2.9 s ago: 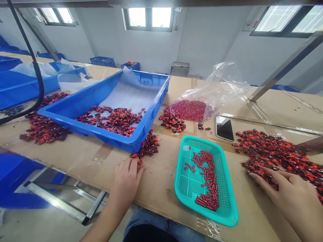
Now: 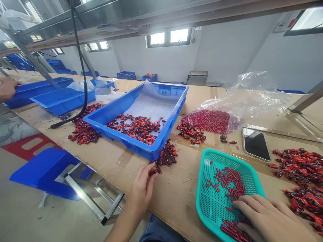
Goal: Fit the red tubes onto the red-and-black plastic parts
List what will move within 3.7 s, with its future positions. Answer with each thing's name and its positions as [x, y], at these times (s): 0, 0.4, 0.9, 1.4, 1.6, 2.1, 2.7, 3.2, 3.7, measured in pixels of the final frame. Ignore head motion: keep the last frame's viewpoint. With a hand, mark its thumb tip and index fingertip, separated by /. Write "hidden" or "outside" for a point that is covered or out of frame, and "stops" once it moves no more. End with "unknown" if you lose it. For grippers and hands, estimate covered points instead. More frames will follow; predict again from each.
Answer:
red-and-black plastic part: [153, 171] [171, 193] [195, 208] [219, 234] [221, 236] hidden hidden hidden hidden
red-and-black plastic part: hidden hidden hidden hidden hidden hidden [161, 168] [164, 171] [186, 207]
left hand: [155, 173]/[157, 165] [170, 190]/[168, 187] [192, 200]/[192, 201] [213, 219]/[202, 213] [221, 229]/[201, 218] outside [166, 171]/[160, 171] [166, 172]/[163, 170] [181, 207]/[183, 202]
right hand: [239, 207]/[234, 208] [238, 201]/[241, 214] [235, 241]/[228, 236] outside outside unknown

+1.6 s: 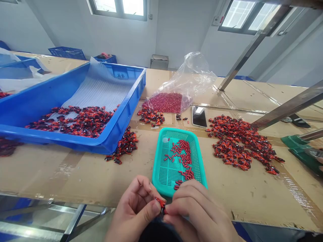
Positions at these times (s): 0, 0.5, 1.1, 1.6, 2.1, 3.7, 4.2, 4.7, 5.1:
red-and-black plastic part: hidden hidden [115, 163] [119, 165] [135, 193] [167, 229] hidden hidden hidden
red-and-black plastic part: hidden hidden hidden hidden hidden hidden hidden [108, 163] [128, 186]
left hand: [160, 200]/[151, 196] [168, 236]/[149, 220] [120, 164]/[117, 166] [121, 165]/[120, 163] [132, 195]/[130, 190] unknown

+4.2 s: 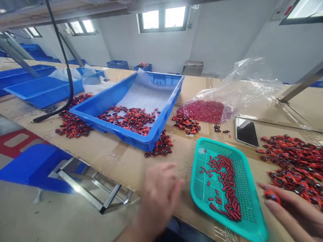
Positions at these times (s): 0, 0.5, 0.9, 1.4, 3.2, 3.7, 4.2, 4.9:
red-and-black plastic part: hidden [149, 157] [173, 184] [192, 207] [226, 214] hidden hidden hidden
red-and-black plastic part: hidden hidden hidden hidden hidden hidden [187, 178] [204, 207]
left hand: [179, 176]/[178, 175] [151, 156]/[149, 156] [174, 186]/[180, 182] [193, 217]/[193, 204] [198, 201]/[204, 209] [167, 155]/[172, 153] [181, 182]/[189, 184] [205, 208]/[202, 206]

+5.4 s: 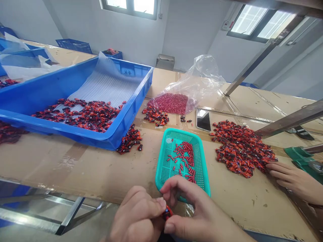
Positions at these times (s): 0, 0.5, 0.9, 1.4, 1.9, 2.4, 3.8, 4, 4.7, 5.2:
red-and-black plastic part: [167, 213] [181, 227] hidden hidden hidden hidden hidden hidden hidden hidden
red-and-black plastic part: hidden hidden hidden hidden [124, 178] [121, 179] [158, 210] [160, 215] [164, 223] [166, 217]
right hand: [159, 230]/[165, 208] [177, 240]/[172, 226] [225, 154]/[229, 155] [188, 163]/[181, 158] [188, 159]/[184, 164] [182, 159]/[182, 163] [182, 206]/[180, 223] [182, 210]/[181, 230] [167, 223]/[161, 207] [161, 233]/[152, 219]

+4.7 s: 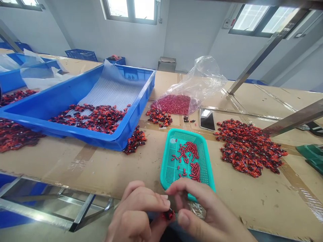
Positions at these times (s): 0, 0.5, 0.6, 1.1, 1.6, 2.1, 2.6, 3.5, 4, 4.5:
red-and-black plastic part: [169, 214] [171, 210] [168, 210] [177, 197] hidden hidden hidden hidden hidden hidden
red-and-black plastic part: hidden hidden hidden hidden hidden hidden [129, 157] [163, 202] [172, 213] hidden
left hand: [160, 206]/[146, 237] [158, 209]/outside [159, 204]/[149, 231] [163, 198]/[162, 212] [126, 153]/[127, 151] [125, 155]/[127, 157] [131, 158]/[132, 156] [156, 201]/[144, 215] unknown
right hand: [171, 212]/[166, 201] [166, 220]/[158, 212] [172, 218]/[158, 212] [181, 197]/[169, 195] unknown

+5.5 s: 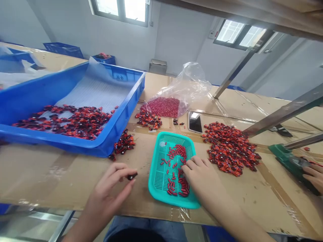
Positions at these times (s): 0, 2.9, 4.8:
left hand: [131, 177]/[137, 171] [111, 165]/[121, 159] unknown
right hand: [186, 168]/[183, 173] [212, 158]/[211, 156] [155, 237]/[163, 221]

